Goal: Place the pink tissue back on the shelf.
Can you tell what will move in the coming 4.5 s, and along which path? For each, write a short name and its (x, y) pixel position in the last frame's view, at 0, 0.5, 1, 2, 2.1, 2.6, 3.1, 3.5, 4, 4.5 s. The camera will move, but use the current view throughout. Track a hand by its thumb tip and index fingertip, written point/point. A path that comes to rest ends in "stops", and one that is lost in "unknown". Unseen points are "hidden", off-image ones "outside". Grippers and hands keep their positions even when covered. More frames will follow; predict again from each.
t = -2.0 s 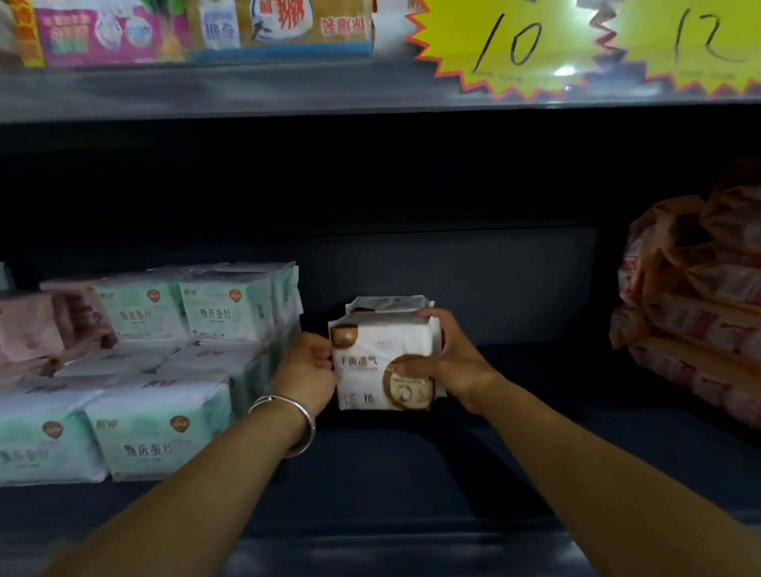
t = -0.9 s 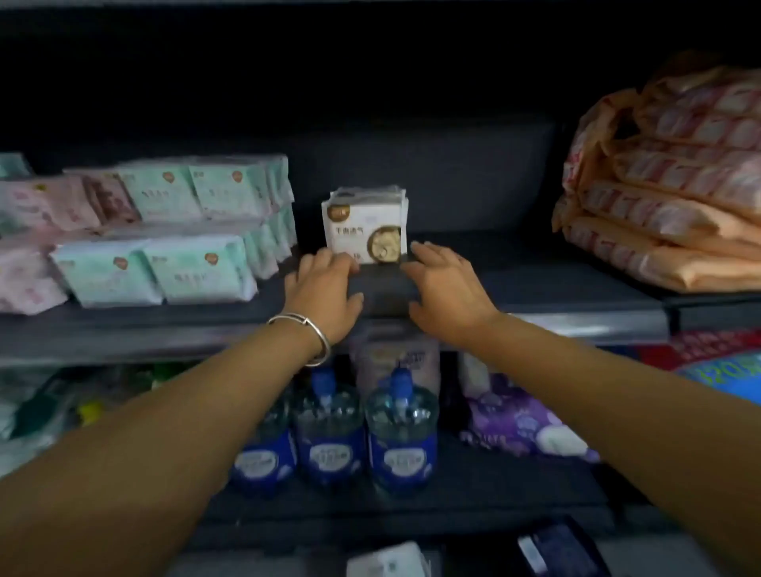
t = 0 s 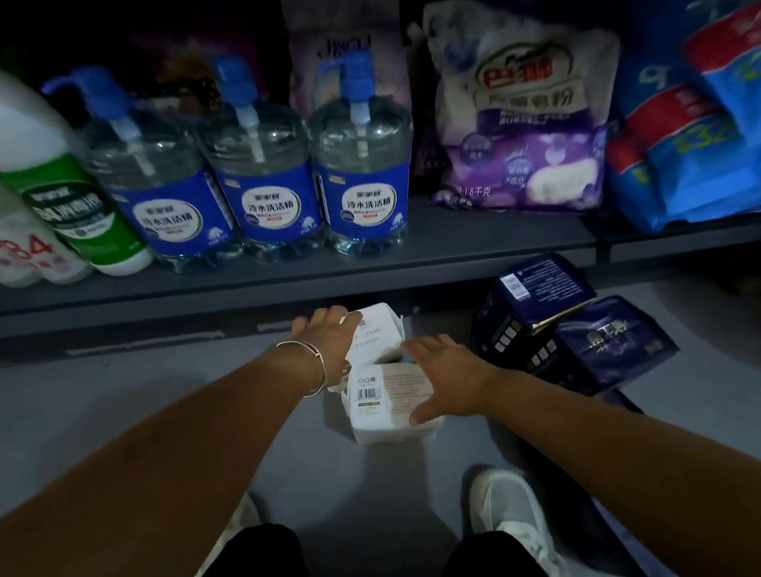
white tissue pack with cat picture: (371, 335) (371, 340) (358, 349) outside outside outside outside outside outside outside
white tissue pack with cat picture: (391, 402) (390, 397) (430, 398) hidden hidden hidden outside outside outside outside
left hand: (349, 362)/(359, 307) (347, 377)/(351, 309) (348, 365)/(340, 327) unknown
right hand: (410, 416)/(399, 340) (412, 416)/(390, 351) (449, 403)/(412, 352) unknown

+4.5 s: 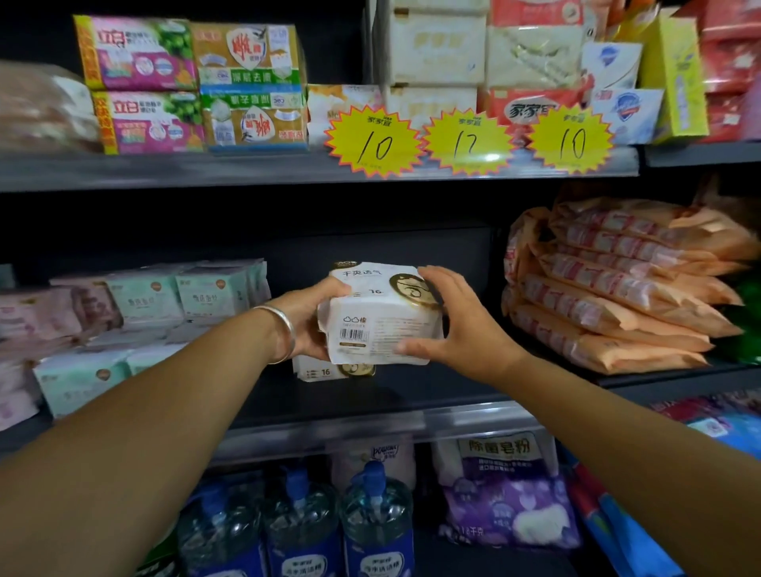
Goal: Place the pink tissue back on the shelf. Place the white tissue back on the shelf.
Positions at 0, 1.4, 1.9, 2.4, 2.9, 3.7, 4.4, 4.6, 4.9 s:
white tissue pack with cat picture: (380, 314) (302, 364) stops
dark blue tissue pack: outside outside outside outside outside outside (550, 488) (533, 435) (500, 381)
dark blue tissue pack: outside outside outside outside outside outside outside outside (645, 478)
left hand: (353, 297)/(358, 305) (329, 436)/(332, 377) outside outside outside outside (576, 472)/(524, 402) (555, 410)/(506, 359) (526, 359)/(473, 319)
right hand: (397, 338)/(412, 279) (391, 433)/(390, 378) outside outside outside outside outside/(674, 539) outside/(661, 471) (687, 494)/(622, 393)

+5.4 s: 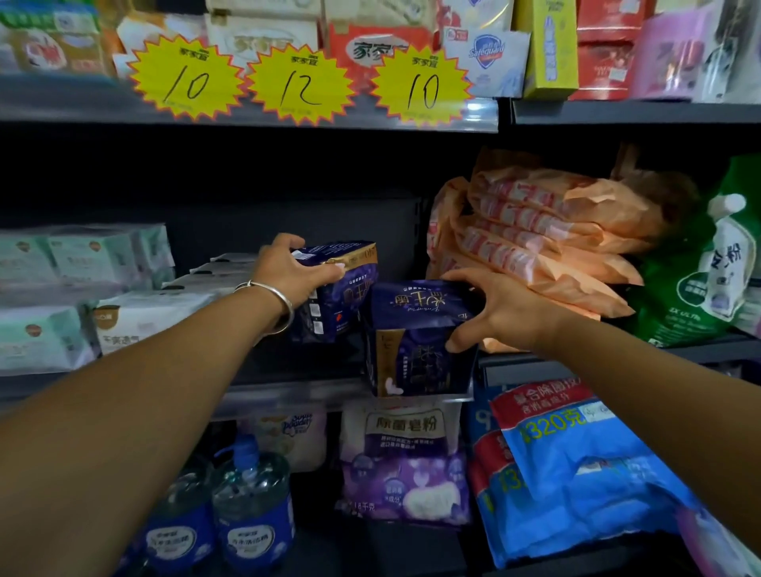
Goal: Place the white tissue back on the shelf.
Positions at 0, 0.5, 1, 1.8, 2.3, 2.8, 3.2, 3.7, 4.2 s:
dark blue tissue pack: (334, 289) (325, 286) (330, 278) (346, 270) (335, 254) (336, 269) (340, 282) (337, 291) (348, 270)
dark blue tissue pack: (420, 338) (398, 288) (402, 287) (413, 274) (410, 270) (399, 271) (397, 277) (389, 286) (385, 285)
left hand: (345, 265)/(305, 239) (333, 264)/(304, 241) (332, 240)/(302, 259) (343, 275)/(318, 260) (338, 252)/(328, 254) (339, 287)/(317, 274) (343, 303)/(312, 281) (330, 309)/(302, 264) (341, 289)/(330, 253)
right hand: (449, 346)/(436, 282) (418, 287)/(421, 254) (404, 283)/(424, 262) (409, 277)/(439, 252) (408, 273)/(446, 248) (398, 278)/(431, 244) (398, 285)/(429, 245) (390, 293)/(415, 251) (387, 290)/(408, 251)

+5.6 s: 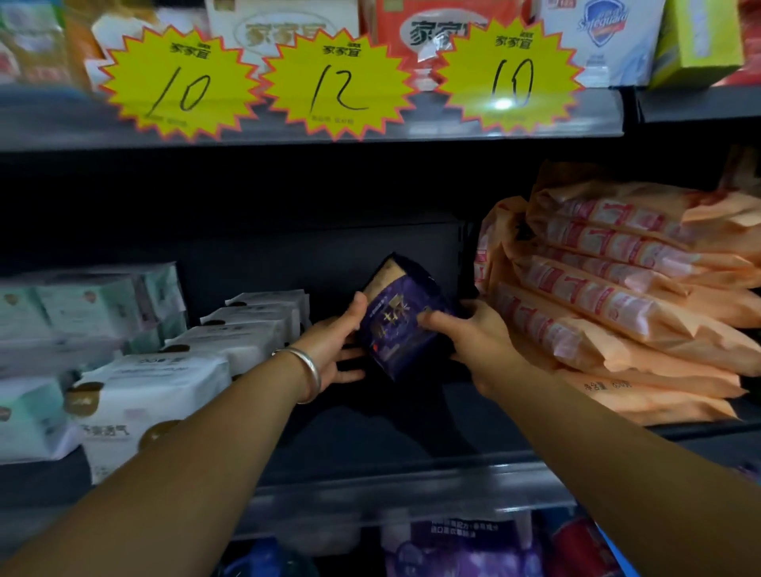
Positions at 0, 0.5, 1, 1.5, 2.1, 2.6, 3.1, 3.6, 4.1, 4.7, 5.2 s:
dark blue tissue pack: (402, 315) (389, 312) (370, 315) (401, 349) (400, 351) (397, 339) (395, 324) stops
left hand: (363, 291)/(377, 313) (391, 286)/(379, 310) (398, 275)/(331, 277) (401, 339)/(396, 260) (338, 363)/(336, 341) (354, 366)/(350, 349) (383, 404)/(379, 379) outside outside outside outside
right hand: (415, 320)/(437, 302) (393, 354)/(422, 284) (400, 363)/(387, 311) (416, 355)/(407, 285) (402, 363)/(421, 316) (402, 345)/(411, 309) (438, 400)/(423, 367) outside outside outside outside

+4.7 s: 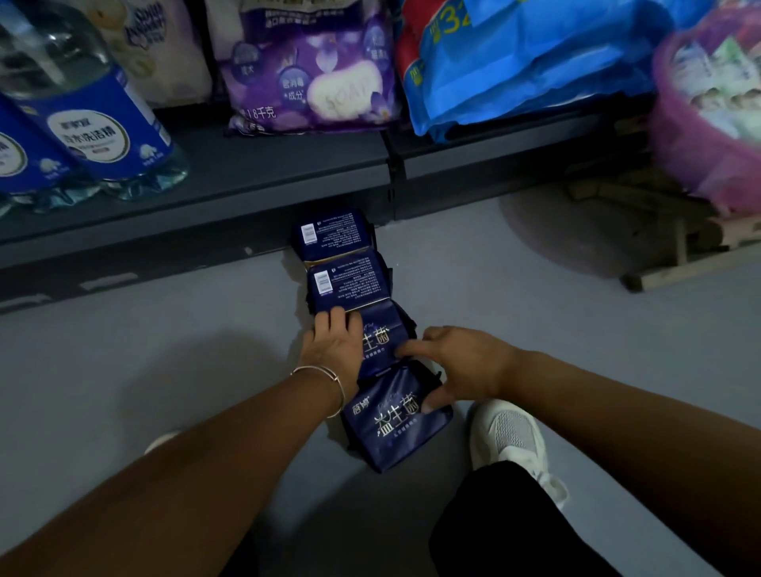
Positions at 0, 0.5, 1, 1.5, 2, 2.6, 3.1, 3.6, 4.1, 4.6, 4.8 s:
dark blue tissue pack: (376, 339) (375, 337) (337, 262) outside hidden outside outside outside stops
dark blue tissue pack: (396, 416) (394, 423) (396, 378) outside hidden hidden hidden hidden outside outside outside
left hand: (356, 375)/(357, 306) (363, 385)/(352, 311) (323, 300)/(326, 205) outside unknown
right hand: (420, 406)/(387, 343) (430, 426)/(387, 361) (426, 366)/(378, 279) outside unknown

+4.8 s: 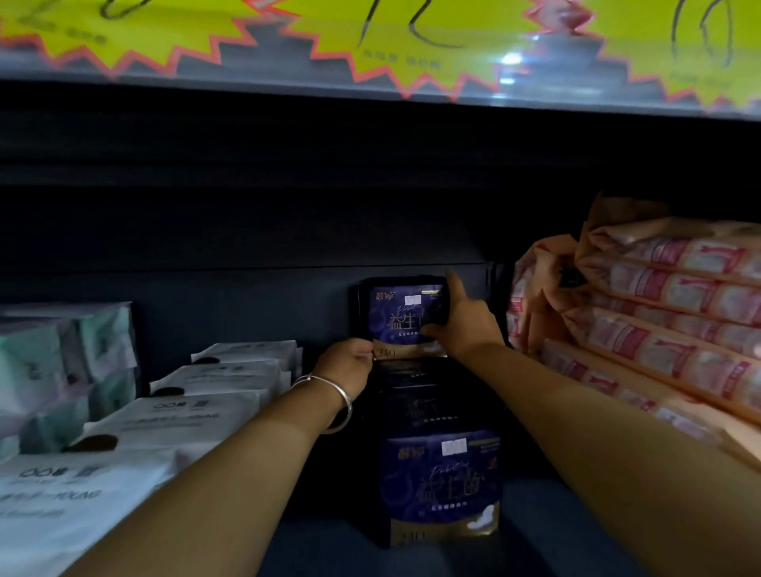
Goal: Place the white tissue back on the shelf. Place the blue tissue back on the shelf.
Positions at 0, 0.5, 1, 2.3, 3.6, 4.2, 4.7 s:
left hand: (368, 356)/(383, 361) (378, 354)/(388, 346) (410, 376)/(406, 355) outside outside outside unknown
right hand: (424, 330)/(451, 265) (437, 319)/(450, 263) (487, 355)/(472, 326) unknown

